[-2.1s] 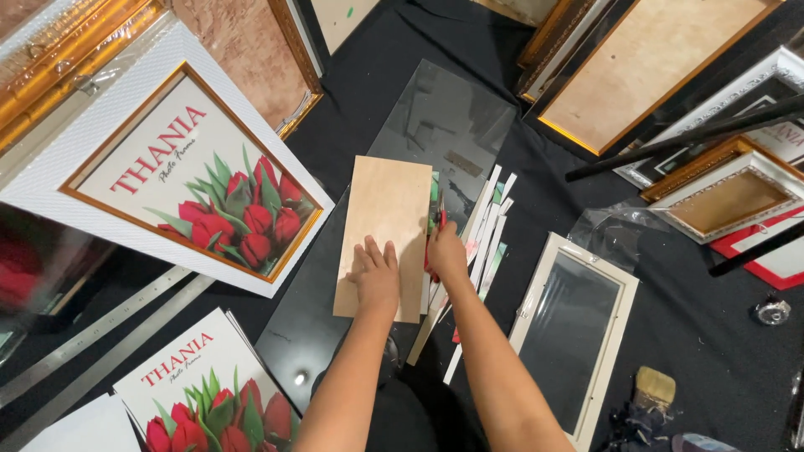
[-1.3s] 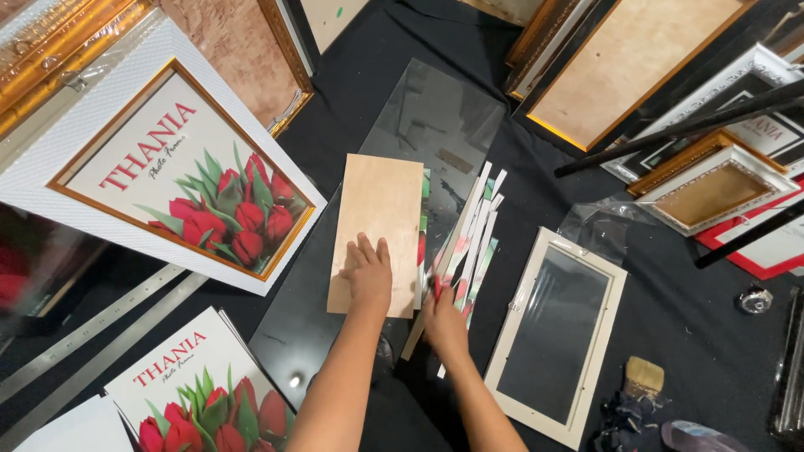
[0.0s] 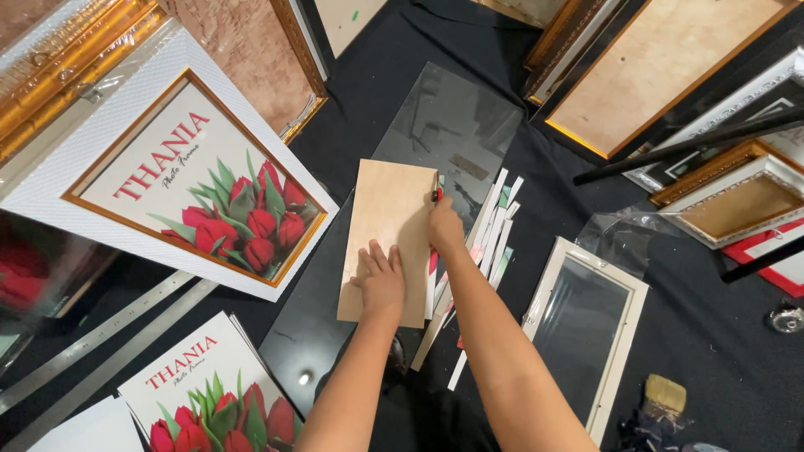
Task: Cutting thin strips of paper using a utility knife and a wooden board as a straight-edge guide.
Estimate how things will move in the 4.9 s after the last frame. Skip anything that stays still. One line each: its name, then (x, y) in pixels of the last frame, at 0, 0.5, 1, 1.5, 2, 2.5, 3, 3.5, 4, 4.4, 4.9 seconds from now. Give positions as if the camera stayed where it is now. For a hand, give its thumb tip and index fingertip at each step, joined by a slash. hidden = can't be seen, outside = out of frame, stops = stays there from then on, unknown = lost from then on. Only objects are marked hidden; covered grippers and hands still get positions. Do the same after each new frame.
red utility knife: (438, 192) (438, 274) (440, 192) (449, 247) (440, 204) (452, 229) (438, 234) (449, 197) (439, 277) (464, 188) (472, 192)
right hand: (438, 209)/(440, 212) (431, 295)/(435, 298) (438, 208)/(441, 212) (439, 264)/(445, 270) (439, 222)/(441, 223) (441, 246)/(445, 251) (432, 252)/(435, 256) (445, 213)/(448, 216) (431, 298)/(437, 302) (442, 209)/(461, 202) (457, 213)/(469, 205)

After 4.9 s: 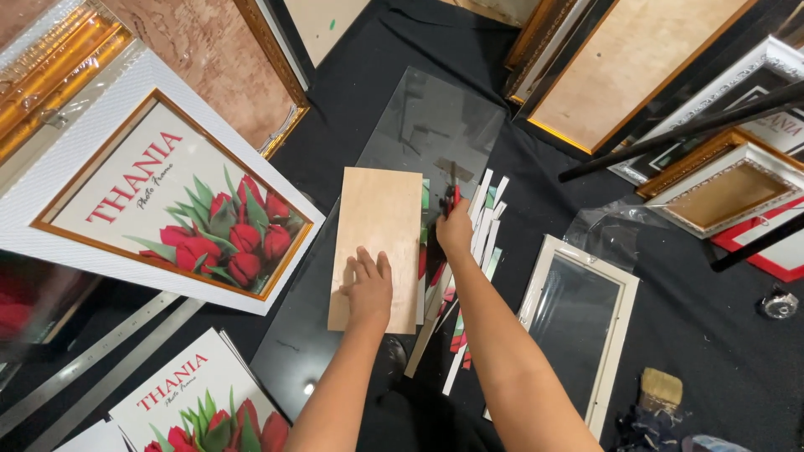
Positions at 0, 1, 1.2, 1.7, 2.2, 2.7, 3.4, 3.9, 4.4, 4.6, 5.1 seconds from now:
red utility knife: (456, 195) (433, 276) (437, 213) (423, 214) (454, 226) (450, 198) (424, 259) (430, 303) (423, 333) (434, 346) (438, 265)
thin red and green paper strip: (423, 251) (423, 251) (423, 251) (423, 251) (423, 251) (423, 251) (423, 251) (423, 251) (423, 251) (423, 251) (421, 268)
right hand: (442, 217)/(453, 208) (424, 293)/(429, 297) (425, 229)/(431, 234) (421, 230)/(425, 235) (437, 242)/(450, 243) (421, 222)/(448, 213) (422, 276)/(422, 282) (424, 323)/(427, 323) (417, 354)/(422, 351) (430, 365)/(438, 364) (420, 291)/(443, 273)

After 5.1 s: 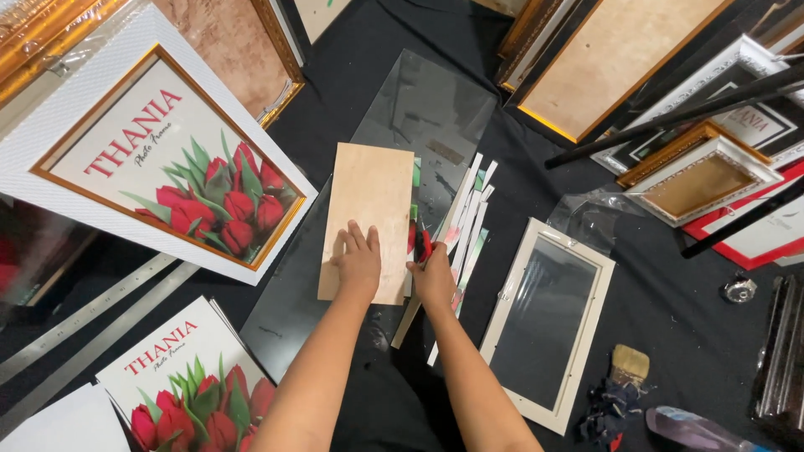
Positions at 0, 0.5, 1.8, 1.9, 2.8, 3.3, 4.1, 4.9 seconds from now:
red utility knife: (426, 240) (427, 221) (417, 258) (415, 251) (416, 251) (408, 288) (409, 250) (413, 243)
light wooden board: (367, 222) (366, 205) stops
thin red and green paper strip: (412, 226) (412, 206) stops
left hand: (360, 280)/(372, 231) (364, 271)/(371, 214) (360, 254)/(368, 211) stops
right hand: (408, 264)/(431, 248) (412, 238)/(428, 235) (414, 276)/(417, 274) (409, 267)/(413, 268) (408, 268)/(413, 271) (400, 307)/(405, 309) (402, 268)/(404, 272) (409, 260)/(412, 262)

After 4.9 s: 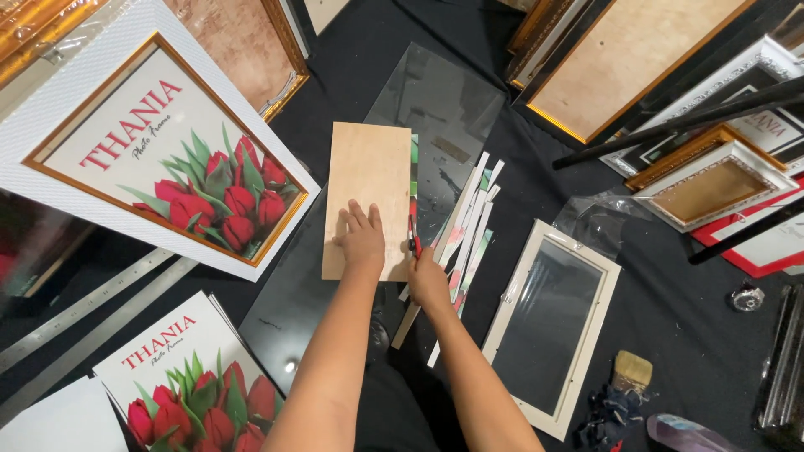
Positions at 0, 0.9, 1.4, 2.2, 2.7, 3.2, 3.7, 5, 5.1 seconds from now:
red utility knife: (417, 244) (435, 234) (441, 225) (422, 295) (410, 263) (409, 283) (409, 327) (438, 250) (434, 243)
thin red and green paper strip: (415, 202) (415, 202) (434, 225) (429, 228) (429, 228) (429, 228) (429, 228) (424, 236) (424, 235)
right hand: (413, 260)/(415, 263) (413, 249)/(430, 244) (425, 240)/(435, 238) (415, 310)/(421, 312) (401, 280)/(405, 284) (403, 296)/(407, 300) (409, 341)/(414, 349) (413, 266)/(437, 257) (404, 263)/(434, 252)

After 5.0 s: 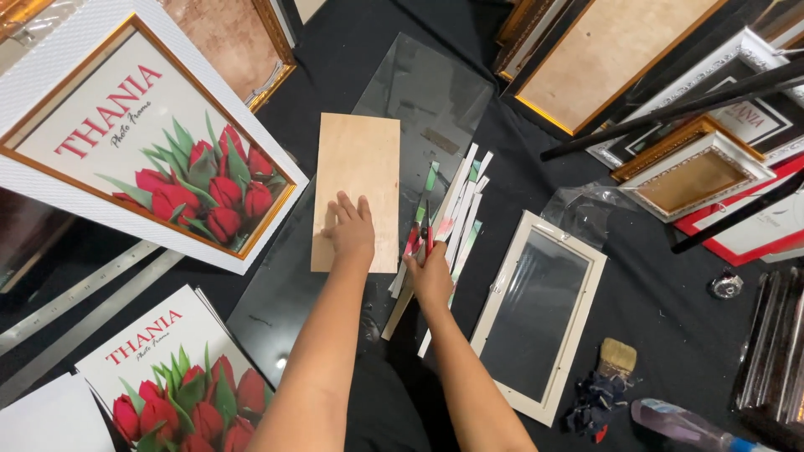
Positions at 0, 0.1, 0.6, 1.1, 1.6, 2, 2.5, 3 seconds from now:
red utility knife: (430, 237) (426, 231) (435, 233) (405, 282) (413, 291) (455, 266) (476, 285) (476, 285)
light wooden board: (357, 192) (357, 192) (357, 192) (357, 192) (357, 192) (357, 192) (382, 208) (402, 218)
left hand: (355, 247)/(362, 201) (356, 246)/(362, 201) (355, 245)/(362, 201) (356, 242)/(363, 201) (360, 252)/(362, 197) (364, 271)/(349, 217) (360, 262)/(325, 243) (349, 245)/(342, 252)
right hand: (404, 257)/(429, 248) (396, 254)/(425, 243) (424, 244)/(434, 243) (400, 304)/(404, 305) (409, 305)/(414, 310) (430, 278)/(449, 260) (405, 270)/(418, 273) (441, 272)/(435, 273)

